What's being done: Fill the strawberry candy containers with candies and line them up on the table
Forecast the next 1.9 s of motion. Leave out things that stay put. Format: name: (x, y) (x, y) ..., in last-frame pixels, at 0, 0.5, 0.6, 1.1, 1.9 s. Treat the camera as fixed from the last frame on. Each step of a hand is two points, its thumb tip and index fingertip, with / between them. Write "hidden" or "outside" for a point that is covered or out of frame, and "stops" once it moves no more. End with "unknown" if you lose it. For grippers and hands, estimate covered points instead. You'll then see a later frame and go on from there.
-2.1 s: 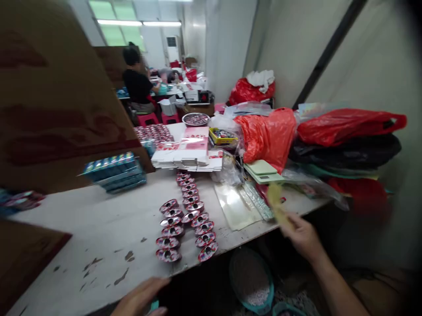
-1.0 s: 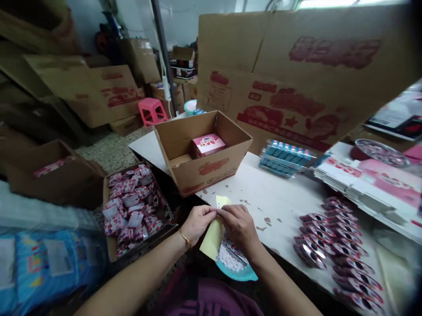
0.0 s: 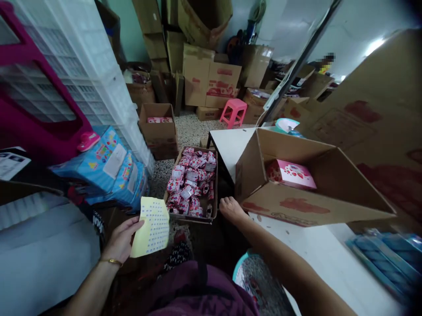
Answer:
yellow sticker sheet: (152, 228) (165, 172) (163, 175) (163, 178) (120, 159)
left hand: (146, 223)/(144, 219) (163, 170)/(162, 170) (161, 172)/(160, 172) (163, 174)/(163, 177) (123, 153)/(129, 154)
right hand: (223, 208)/(222, 209) (235, 200)/(235, 202) (236, 202)/(235, 202) (204, 196)/(201, 199) (126, 146)/(123, 150)

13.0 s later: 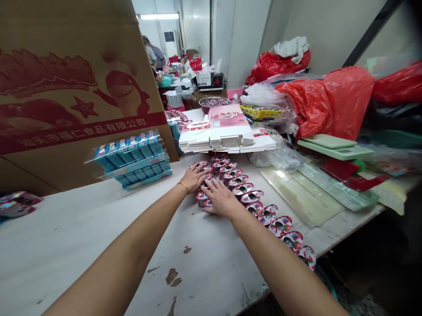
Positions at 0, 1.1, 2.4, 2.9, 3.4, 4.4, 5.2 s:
strawberry candy container: (306, 258) (289, 254) (310, 288) (298, 265) (295, 274) (287, 293) (287, 293)
left hand: (205, 176)/(209, 170) (209, 256)/(203, 233) (317, 315)/(317, 292) (302, 303)/(274, 256) unknown
right hand: (204, 211)/(201, 187) (320, 256)/(325, 243) (338, 274)/(333, 244) (306, 285)/(321, 258) outside outside outside

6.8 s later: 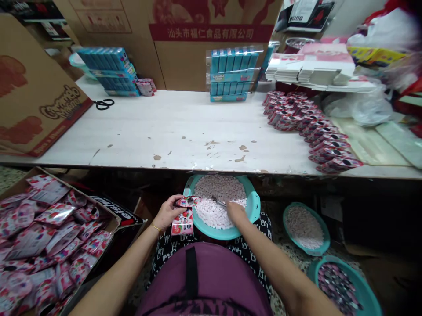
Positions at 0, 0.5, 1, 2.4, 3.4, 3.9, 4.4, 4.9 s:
strawberry candy container: (187, 202) (197, 202) (201, 200) (288, 129) stops
strawberry candy container: (183, 223) (194, 222) (197, 219) (210, 234) (187, 200) (193, 194) (208, 200) (186, 196)
left hand: (188, 209)/(185, 198) (196, 208)/(195, 197) (201, 207)/(199, 196) (204, 231)/(205, 218) (190, 200)/(189, 192) (195, 199)/(194, 190) (207, 203)/(211, 195) (188, 200)/(186, 192)
right hand: (231, 207)/(227, 206) (232, 206)/(234, 214) (242, 208)/(242, 212) (241, 206)/(237, 205) (226, 201)/(220, 197) (232, 204)/(226, 195) (235, 201)/(232, 202) (221, 208)/(215, 202)

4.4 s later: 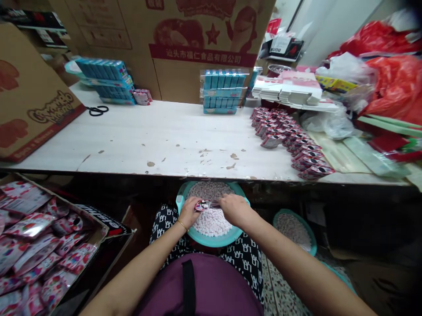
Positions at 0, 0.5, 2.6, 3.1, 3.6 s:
long metal scoop: (215, 205) (210, 211) (226, 215) (223, 217) hidden
strawberry candy container: (201, 206) (179, 203) hidden hidden hidden
strawberry candy container: hidden hidden hidden (54, 247) (19, 245)
left hand: (200, 210)/(203, 201) (181, 207)/(179, 198) (44, 258)/(42, 239) (47, 252)/(48, 242) (23, 240)/(28, 232)
right hand: (227, 206)/(224, 207) (213, 215)/(207, 210) unknown

